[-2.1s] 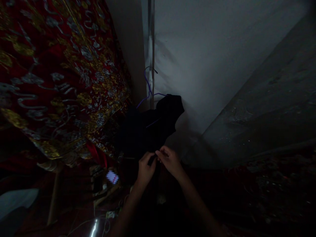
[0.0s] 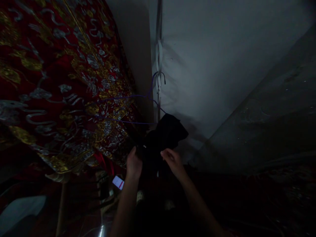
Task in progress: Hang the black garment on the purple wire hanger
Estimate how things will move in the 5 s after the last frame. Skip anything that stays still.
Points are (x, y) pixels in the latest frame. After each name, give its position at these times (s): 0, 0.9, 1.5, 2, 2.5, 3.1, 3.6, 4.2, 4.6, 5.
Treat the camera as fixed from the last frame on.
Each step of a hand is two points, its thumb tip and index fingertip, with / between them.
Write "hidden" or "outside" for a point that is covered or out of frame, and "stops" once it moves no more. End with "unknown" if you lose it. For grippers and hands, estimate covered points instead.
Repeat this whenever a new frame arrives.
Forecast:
black garment: (158, 144) (153, 160) (161, 145) (170, 141) (168, 133) (152, 158) (172, 141) (158, 136) (154, 136) (158, 138)
purple wire hanger: (151, 105) (151, 105) (160, 106) (159, 108) (155, 103) (152, 134) (184, 98) (161, 109) stops
left hand: (138, 145)/(142, 148) (133, 158)/(127, 166) (136, 115)/(142, 110) (141, 111)/(142, 106) (138, 108)/(138, 98) (168, 125)/(179, 131) (130, 123)/(139, 122) (144, 146)/(140, 142) (139, 150)/(131, 145) (159, 167)/(157, 156)
right hand: (160, 152)/(161, 158) (165, 124)/(166, 131) (191, 126)/(189, 121) unknown

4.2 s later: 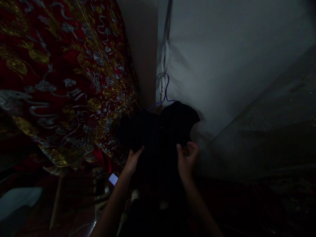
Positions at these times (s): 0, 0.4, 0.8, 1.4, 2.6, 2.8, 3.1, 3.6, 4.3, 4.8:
black garment: (158, 137) (154, 137) (158, 139) (162, 137) (152, 134) (164, 138) (170, 149) (172, 168) (154, 152) (166, 142)
purple wire hanger: (164, 107) (164, 107) (164, 107) (164, 107) (164, 107) (164, 107) (164, 107) (164, 107) (169, 111) (164, 111)
left hand: (143, 147)/(139, 141) (138, 150)/(130, 144) (156, 168)/(155, 157) (156, 163)/(161, 164) (111, 118)/(114, 122) (126, 137)/(128, 139) (150, 144)/(151, 146) (165, 174)/(162, 174) (137, 120)/(143, 113) (134, 107)/(135, 108)
right hand: (181, 145)/(189, 143) (162, 152)/(162, 152) (161, 159)/(162, 169) (160, 159)/(160, 164) (159, 146)/(161, 151) (162, 153)/(165, 159) (161, 162)/(163, 152) (173, 144)/(167, 141) (174, 130)/(173, 134) (203, 122)/(202, 126)

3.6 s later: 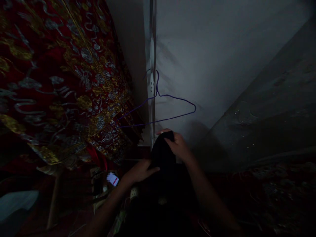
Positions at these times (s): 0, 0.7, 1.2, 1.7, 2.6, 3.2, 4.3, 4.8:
black garment: (164, 161) (146, 146) (157, 136) (161, 137) (139, 159) (158, 138) (153, 134) (149, 134)
purple wire hanger: (156, 105) (157, 106) (155, 106) (155, 105) (136, 139) (151, 98) (149, 105) (149, 105)
left hand: (158, 167)/(155, 168) (128, 116)/(134, 109) (125, 104)/(127, 105) (131, 107)/(128, 107) (135, 142)/(138, 146) (146, 90)/(148, 89) (155, 158)/(145, 149) (151, 157)/(152, 159)
right hand: (164, 138)/(158, 135) (165, 126)/(165, 129) (191, 116)/(191, 121) unknown

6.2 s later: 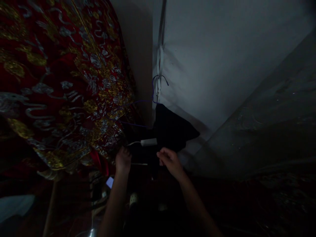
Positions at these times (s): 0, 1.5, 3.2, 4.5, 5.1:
black garment: (162, 137) (148, 148) (147, 144) (155, 147) (148, 139)
purple wire hanger: (151, 109) (151, 109) (132, 113) (161, 106) (161, 106)
left hand: (124, 143)/(123, 148) (126, 135)/(127, 137) (127, 114)/(130, 110) (134, 156)/(133, 150) (133, 154)/(128, 151)
right hand: (157, 151)/(160, 158) (174, 125)/(179, 133) (197, 138)/(173, 138) (169, 128)/(178, 99) (157, 151)/(157, 155)

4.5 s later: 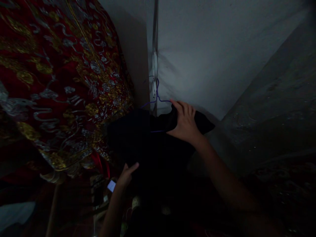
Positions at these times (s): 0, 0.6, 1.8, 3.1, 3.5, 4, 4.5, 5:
black garment: (154, 146) (147, 140) (157, 137) (158, 134) (160, 137) (155, 134) (152, 133) (153, 136)
left hand: (134, 156)/(133, 151) (134, 154)/(128, 152) (157, 163)/(159, 164) (154, 146)/(154, 139) (158, 130)/(162, 130) (157, 128)/(157, 130) (154, 126)/(155, 130) (151, 123)/(153, 126)
right hand: (167, 127)/(174, 100) (157, 151)/(157, 154) (157, 158)/(162, 166) (160, 130)/(163, 136) (164, 131)/(168, 136) (159, 129)/(163, 134) (157, 129)/(161, 133) (157, 129)/(160, 133)

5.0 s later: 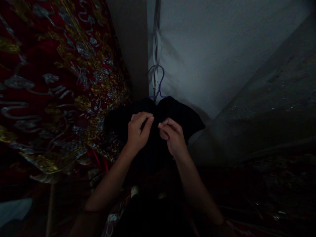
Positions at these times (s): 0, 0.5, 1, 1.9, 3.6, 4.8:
black garment: (155, 132) (155, 130) (156, 137) (158, 155) (162, 138) (158, 146)
purple wire hanger: (159, 97) (159, 97) (159, 97) (159, 97) (160, 103) (147, 111)
left hand: (152, 118)/(154, 121) (118, 103)/(121, 104) (129, 137)/(133, 141) (130, 156)/(130, 161) (136, 108)/(140, 103) (140, 101)/(141, 102)
right hand: (159, 124)/(163, 128) (156, 134)/(159, 138) (156, 153)/(158, 152) (170, 117)/(168, 119) (212, 112)/(193, 117) (196, 113)/(191, 113)

